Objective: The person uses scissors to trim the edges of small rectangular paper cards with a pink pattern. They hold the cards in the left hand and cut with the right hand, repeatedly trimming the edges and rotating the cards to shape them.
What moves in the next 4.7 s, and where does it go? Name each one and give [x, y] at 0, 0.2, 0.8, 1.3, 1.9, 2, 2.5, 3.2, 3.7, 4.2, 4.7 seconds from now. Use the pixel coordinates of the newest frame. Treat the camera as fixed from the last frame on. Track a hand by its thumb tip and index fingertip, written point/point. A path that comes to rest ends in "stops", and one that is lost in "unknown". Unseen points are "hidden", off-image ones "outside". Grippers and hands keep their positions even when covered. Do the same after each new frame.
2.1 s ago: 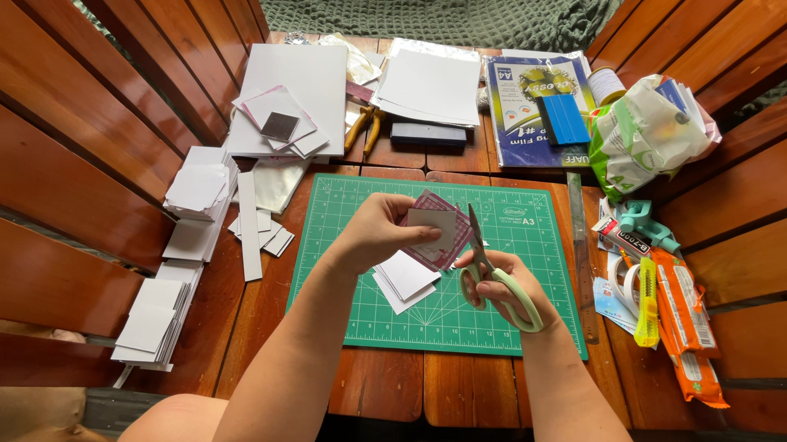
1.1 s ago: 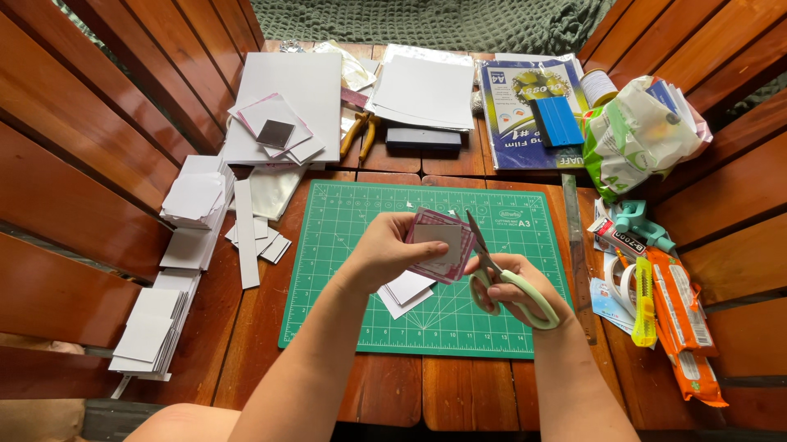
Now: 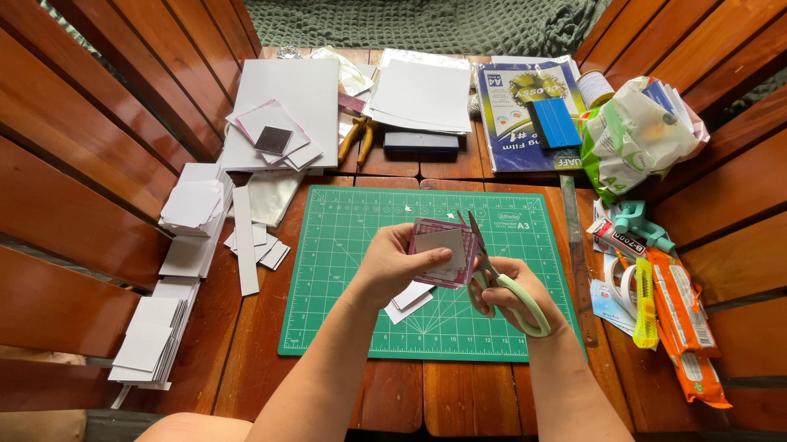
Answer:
scissors with pale green handles: [484, 264] [484, 261] [488, 267] [491, 267] [481, 259] [479, 260] [480, 262] [481, 263] [481, 264] [476, 250] [490, 243]
pink-bordered card with white back: [440, 252] [442, 251] [454, 251] [457, 250] [440, 245] [438, 244] [438, 247] [438, 246] [427, 243] [435, 287] [446, 250]
left hand: [458, 255]/[450, 243] [461, 254]/[453, 242] [466, 252]/[459, 242] [469, 251]/[464, 238] [450, 251]/[448, 241] [443, 252]/[443, 241] [445, 257]/[445, 244] [445, 257]/[447, 241] [438, 257]/[436, 240] [441, 295]/[439, 279] [446, 239]/[441, 244]
right hand: [478, 297]/[473, 281] [475, 296]/[470, 284] [460, 289]/[462, 268] [461, 288]/[466, 272] [469, 288]/[465, 267] [470, 288]/[464, 264] [471, 292]/[463, 263] [468, 291]/[466, 264] [480, 291]/[461, 270] [452, 274]/[458, 243] [450, 256]/[470, 236]

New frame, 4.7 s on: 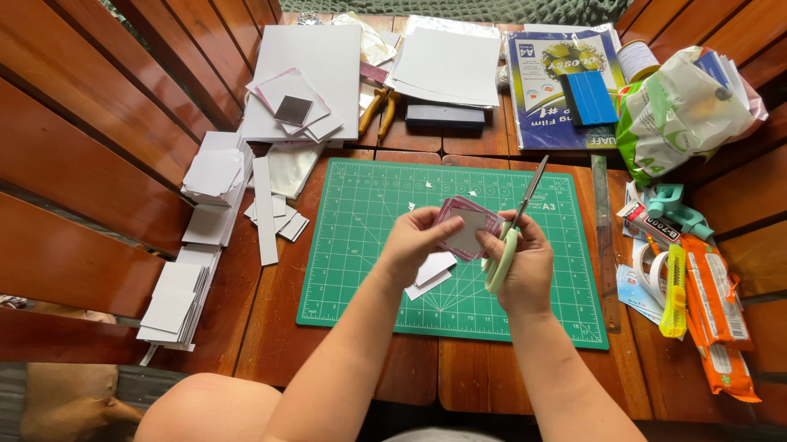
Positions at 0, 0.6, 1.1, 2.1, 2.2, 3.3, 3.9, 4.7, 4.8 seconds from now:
scissors with pale green handles: [515, 222] [527, 223] [496, 227] [490, 231] [491, 229] [493, 229] [492, 232] [481, 242] [479, 240]
pink-bordered card with white back: [469, 228] [473, 225] [442, 196] [451, 200] [453, 200] [455, 203] [456, 203] [441, 196] [438, 195]
left hand: [470, 217]/[464, 221] [480, 226]/[472, 213] [448, 197]/[444, 197] [459, 206]/[455, 211] [461, 206]/[455, 211] [464, 207]/[458, 213] [465, 208]/[459, 214] [447, 201]/[441, 201] [444, 204]/[438, 202]
right hand: [473, 234]/[495, 215] [483, 230]/[508, 216] [479, 244]/[481, 224] [477, 256]/[468, 231] [479, 257]/[468, 231] [481, 258]/[471, 230] [478, 257]/[469, 236] [476, 269]/[460, 245] [472, 270]/[458, 246]

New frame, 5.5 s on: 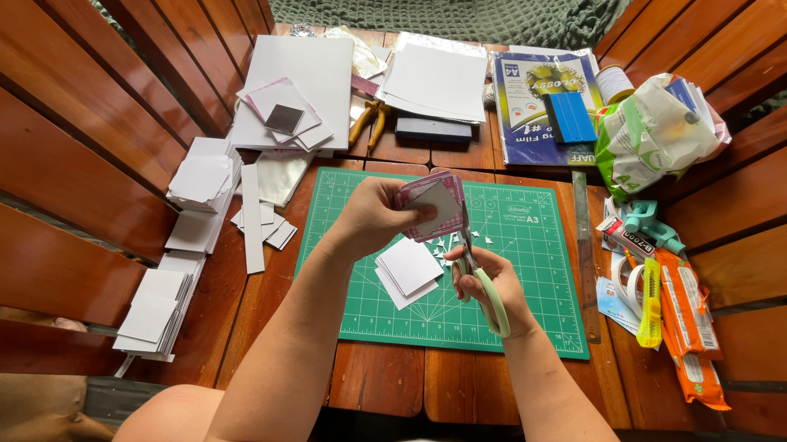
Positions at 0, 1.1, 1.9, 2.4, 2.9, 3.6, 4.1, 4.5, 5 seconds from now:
scissors with pale green handles: [469, 252] [480, 252] [500, 247] [500, 249] [504, 248] [507, 249] [506, 249] [504, 249] [492, 249]
pink-bordered card with white back: [430, 205] [439, 217] [473, 234] [459, 232] [477, 236] [480, 237] [478, 235] [475, 235] [451, 225]
left hand: [436, 213]/[432, 207] [447, 222]/[439, 216] [485, 238]/[481, 235] [476, 239]/[473, 232] [485, 237]/[480, 234] [486, 240]/[483, 231] [485, 238]/[481, 230] [483, 236]/[480, 228] [453, 234]/[453, 225]
right hand: [460, 280]/[449, 257] [466, 277]/[458, 255] [478, 273]/[477, 259] [489, 283]/[480, 262] [480, 273]/[480, 257] [477, 274]/[483, 255] [475, 274]/[483, 256] [475, 273]/[480, 255] [478, 278]/[473, 252]

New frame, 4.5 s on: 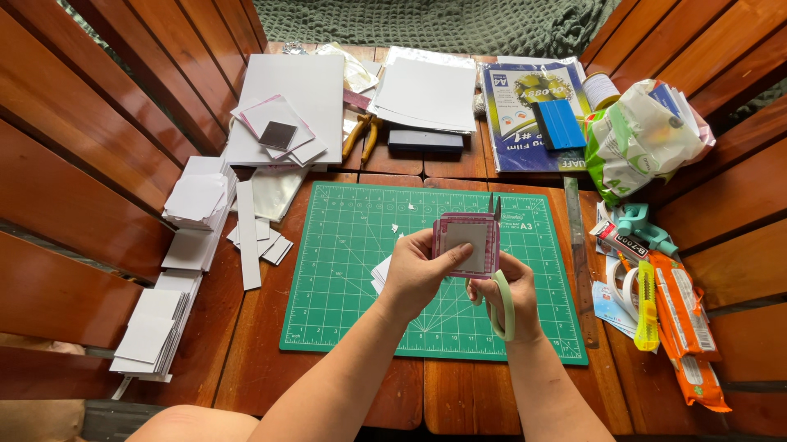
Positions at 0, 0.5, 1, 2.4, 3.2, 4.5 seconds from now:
pink-bordered card with white back: [466, 244] [442, 235] [443, 234] [188, 197] [180, 192] [191, 200]
left hand: [473, 245]/[471, 237] [444, 244]/[443, 235] [448, 245]/[446, 236] [233, 171]/[241, 178] [225, 207]/[225, 200] [422, 293]/[421, 279]
right hand: [468, 281]/[473, 263] [471, 286]/[466, 260] [470, 286]/[464, 261] [485, 283]/[478, 266] [488, 289]/[479, 269] [483, 276]/[481, 259]

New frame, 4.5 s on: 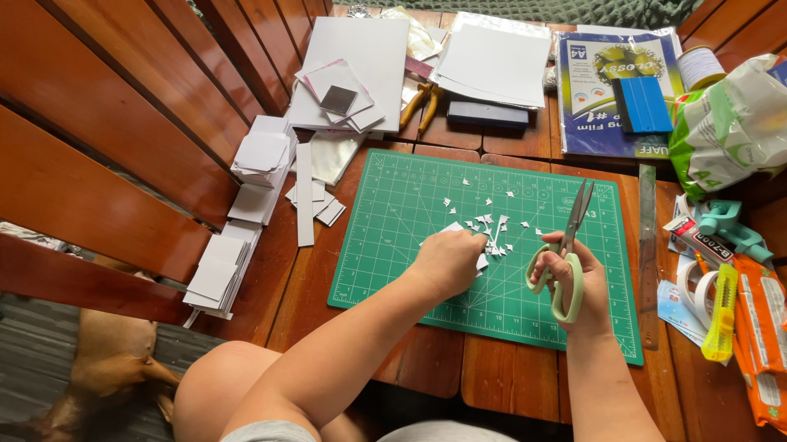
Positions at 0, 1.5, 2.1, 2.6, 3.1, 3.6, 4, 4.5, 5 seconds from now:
scissors with pale green handles: [567, 243] [544, 222] [544, 218] [544, 219] [549, 217] [550, 217] [564, 207] [538, 221] [533, 219]
pink-bordered card with white back: [456, 247] [492, 231] [496, 236] [495, 239] [501, 240] [502, 242] [483, 180] [496, 172] [497, 174]
left hand: [472, 267]/[473, 252] [499, 240]/[477, 193] [502, 231]/[497, 228] [506, 242]/[499, 237] [509, 248]/[503, 241] [514, 248]/[508, 238] [491, 182]/[487, 179] [499, 174]/[495, 166] [500, 179]/[499, 171]
right hand: [542, 254]/[542, 238] [509, 238]/[526, 215] [507, 237]/[528, 207] [506, 240]/[525, 208] [508, 232]/[529, 204] [513, 230]/[532, 202] [541, 214]/[549, 192] [520, 239]/[516, 218] [518, 238]/[510, 217]

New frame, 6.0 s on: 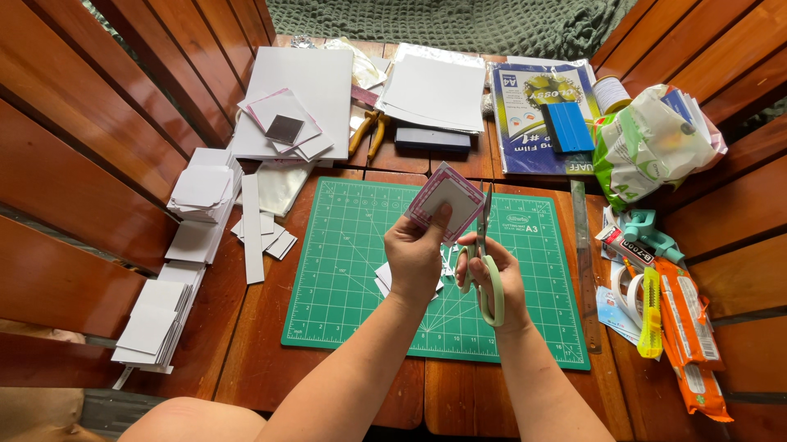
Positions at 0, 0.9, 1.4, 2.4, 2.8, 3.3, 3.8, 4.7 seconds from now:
pink-bordered card with white back: [445, 203] [441, 200] [432, 201] [434, 201] [434, 201] [434, 201] [433, 206] [448, 239]
left hand: [447, 208]/[449, 206] [442, 199]/[443, 198] [439, 204]/[439, 195] [439, 206]/[441, 194] [438, 206]/[440, 193] [437, 207]/[439, 193] [436, 212]/[431, 193] [458, 244]/[456, 230]
right hand: [470, 261]/[460, 240] [470, 265]/[461, 246] [464, 279]/[449, 254] [463, 279]/[450, 254] [464, 280]/[453, 257] [464, 280]/[453, 258] [465, 280]/[454, 257] [470, 282]/[464, 267]

